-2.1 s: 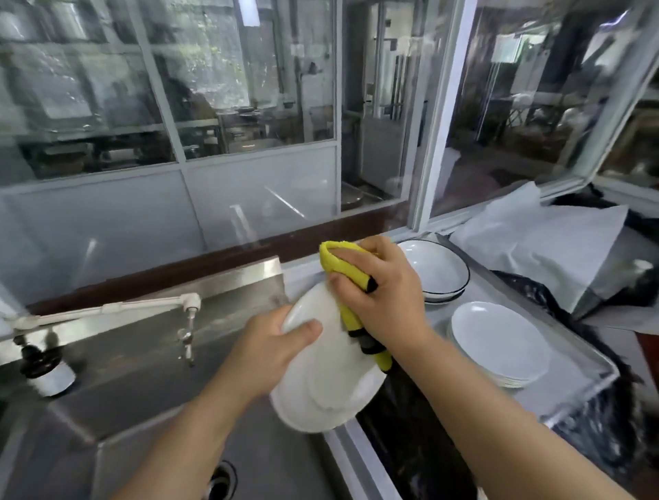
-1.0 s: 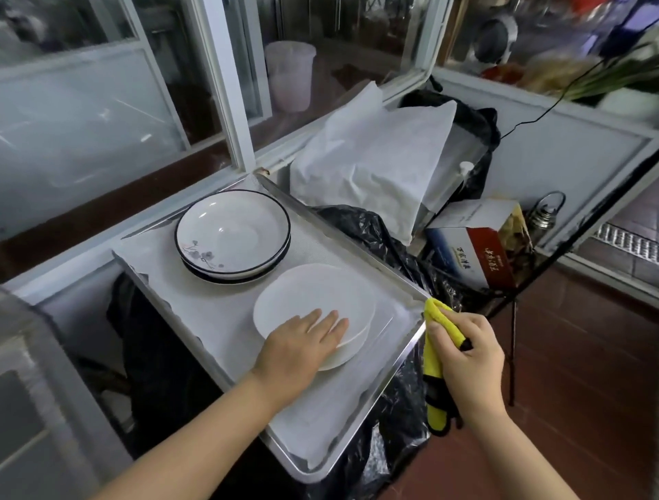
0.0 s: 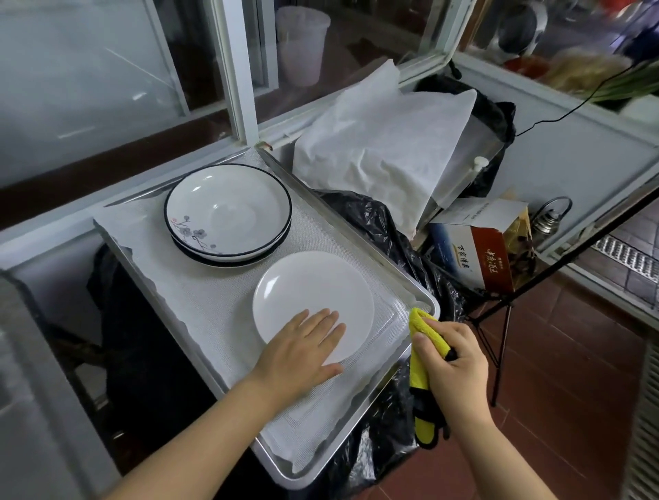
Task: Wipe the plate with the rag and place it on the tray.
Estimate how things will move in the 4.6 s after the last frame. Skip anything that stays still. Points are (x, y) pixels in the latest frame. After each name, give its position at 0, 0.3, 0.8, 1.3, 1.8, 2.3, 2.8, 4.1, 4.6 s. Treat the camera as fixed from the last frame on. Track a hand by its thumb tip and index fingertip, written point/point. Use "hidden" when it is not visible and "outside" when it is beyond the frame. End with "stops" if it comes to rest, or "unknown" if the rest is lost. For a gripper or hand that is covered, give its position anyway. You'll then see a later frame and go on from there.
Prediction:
yellow and black rag: (423, 371) (392, 357) outside outside outside outside outside hidden hidden
left hand: (343, 368)/(336, 330) (315, 377)/(308, 332) outside outside outside outside outside unknown
right hand: (413, 336)/(418, 319) (379, 322)/(381, 305) outside outside outside outside outside unknown

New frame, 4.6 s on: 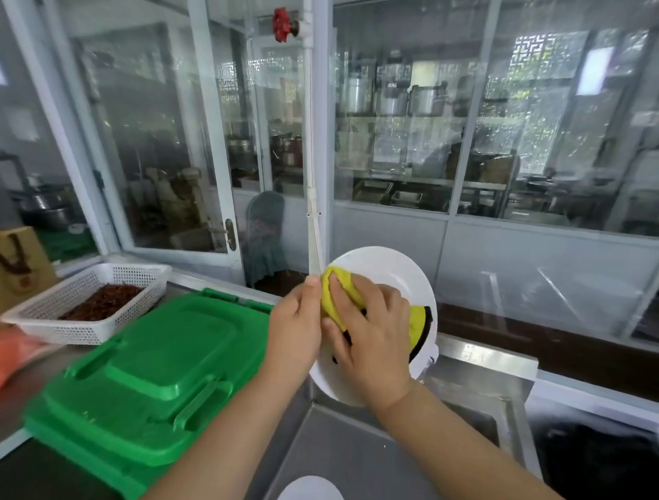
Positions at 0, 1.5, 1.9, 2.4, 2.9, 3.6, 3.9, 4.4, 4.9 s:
yellow and black rag: (371, 309) (381, 289) (375, 289) (399, 296) (386, 292) (367, 298) (390, 328) (403, 275) (345, 347)
white plate: (373, 325) (346, 314) (354, 336) (359, 305) (374, 333) (367, 282) (351, 279) (366, 312) (362, 278)
left hand: (310, 276)/(328, 306) (300, 296)/(312, 288) (320, 272)/(317, 294) (309, 271)/(322, 291) (329, 268)/(340, 299) (303, 240)/(322, 262) (289, 237)/(309, 258) (312, 256)/(325, 288) (295, 248)/(315, 261)
right hand: (326, 312)/(332, 275) (373, 260)/(385, 229) (339, 266)/(345, 238) (401, 260)/(424, 232) (348, 265)/(354, 238) (327, 278)/(337, 246) (358, 313)/(359, 281) (368, 257)/(375, 223) (308, 331)/(311, 295)

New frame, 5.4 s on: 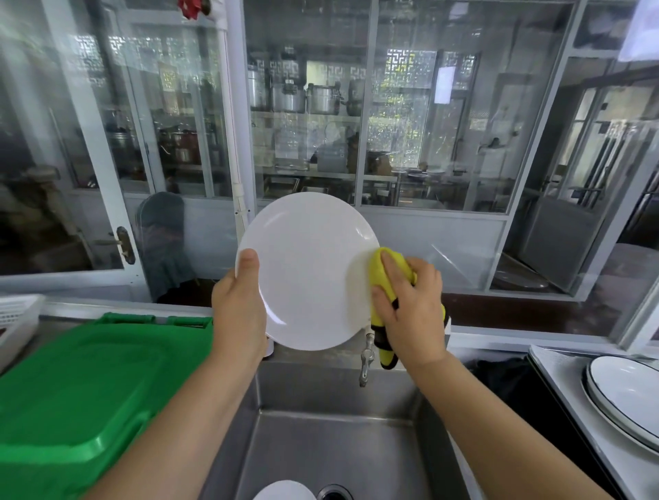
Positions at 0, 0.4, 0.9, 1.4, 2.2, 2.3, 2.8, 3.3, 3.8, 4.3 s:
yellow and black rag: (391, 301) (395, 325) (368, 320) (360, 333) (371, 312) (383, 299) (349, 323) (377, 296) (340, 309) (330, 277)
white plate: (310, 271) (316, 277) (309, 292) (313, 285) (315, 290) (316, 291) (319, 301) (303, 294) (316, 295) (314, 322)
left hand: (245, 249)/(270, 259) (250, 260)/(268, 267) (294, 253)/(302, 267) (269, 264)/(277, 265) (274, 259)/(282, 262) (278, 260)/(285, 263) (278, 266)/(290, 268) (260, 263)/(268, 262) (274, 268)/(284, 266) (313, 284)/(314, 294)
right hand: (377, 283)/(386, 256) (370, 279)/(371, 274) (333, 316)/(329, 291) (325, 322)/(335, 292) (347, 318)/(329, 296) (359, 298)/(346, 271) (320, 340)/(299, 319) (344, 290)/(342, 259) (302, 316)/(297, 289) (312, 248)/(307, 224)

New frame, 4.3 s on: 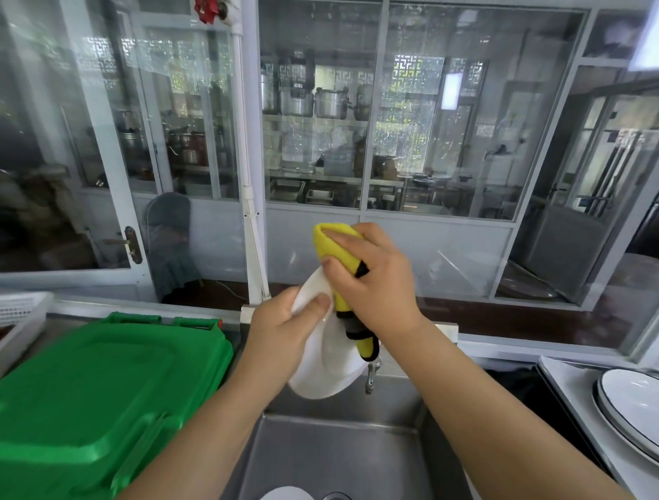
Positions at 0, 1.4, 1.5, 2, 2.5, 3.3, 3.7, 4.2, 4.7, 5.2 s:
yellow and black rag: (346, 285) (391, 288) (395, 289) (405, 313) (362, 290) (347, 342) (365, 343) (329, 318) (381, 361) (556, 416)
white plate: (329, 330) (339, 319) (343, 308) (346, 317) (337, 332) (306, 277) (284, 281) (300, 306) (315, 327) (488, 382)
left hand: (329, 291)/(329, 301) (342, 294)/(342, 280) (338, 287)/(338, 268) (333, 289)/(335, 274) (338, 293)/(340, 283) (256, 258)/(262, 254) (238, 264)/(243, 257) (272, 275)/(277, 270) (302, 298)/(304, 291) (447, 336)/(456, 329)
right hand: (329, 255)/(323, 230) (374, 250)/(375, 238) (391, 248)/(390, 248) (404, 268)/(405, 268) (343, 268)/(336, 241) (306, 343)/(309, 314) (347, 329)/(343, 296) (294, 305)/(294, 273) (357, 366)/(348, 334) (535, 392)/(538, 362)

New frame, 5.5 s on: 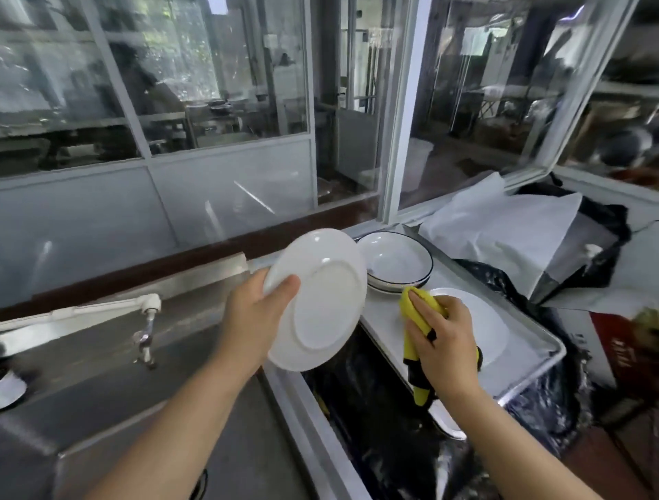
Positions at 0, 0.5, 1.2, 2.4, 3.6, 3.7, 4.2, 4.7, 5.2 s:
yellow and black rag: (423, 338) (569, 356) (584, 360) (441, 305) (151, 487) (151, 486) (152, 478) (148, 488) (145, 485)
white plate: (314, 299) (501, 287) (489, 302) (485, 303) hidden hidden hidden hidden hidden
left hand: (297, 273)/(301, 265) (491, 312)/(479, 310) (492, 343)/(493, 338) (376, 336)/(373, 329) outside outside outside outside outside
right hand: (408, 324)/(410, 295) (558, 338)/(564, 315) (573, 342)/(577, 321) (429, 293)/(425, 270) (141, 478)/(138, 456) (142, 476)/(139, 455) (142, 468)/(143, 445) (139, 476)/(138, 455) (136, 473)/(134, 452)

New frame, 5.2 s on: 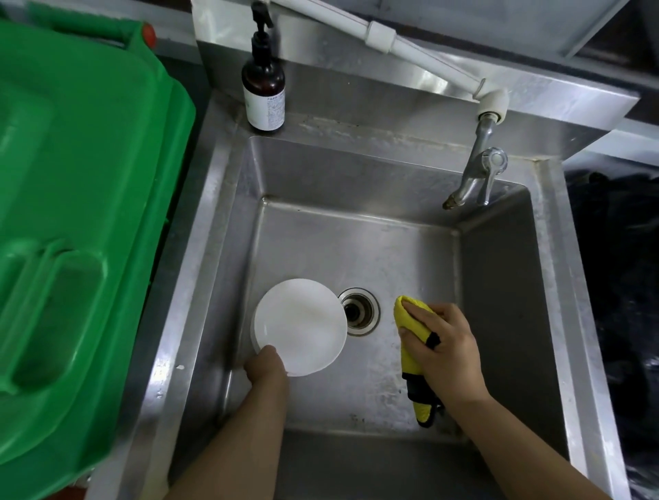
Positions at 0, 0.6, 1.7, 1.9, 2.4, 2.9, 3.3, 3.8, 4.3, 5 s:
yellow and black rag: (415, 357) (463, 345) hidden hidden hidden hidden hidden hidden hidden hidden
white plate: (301, 327) (319, 271) hidden hidden hidden hidden hidden hidden hidden hidden
left hand: (270, 355)/(263, 356) (290, 265)/(298, 280) unknown
right hand: (403, 332)/(405, 305) (445, 315)/(449, 283) unknown

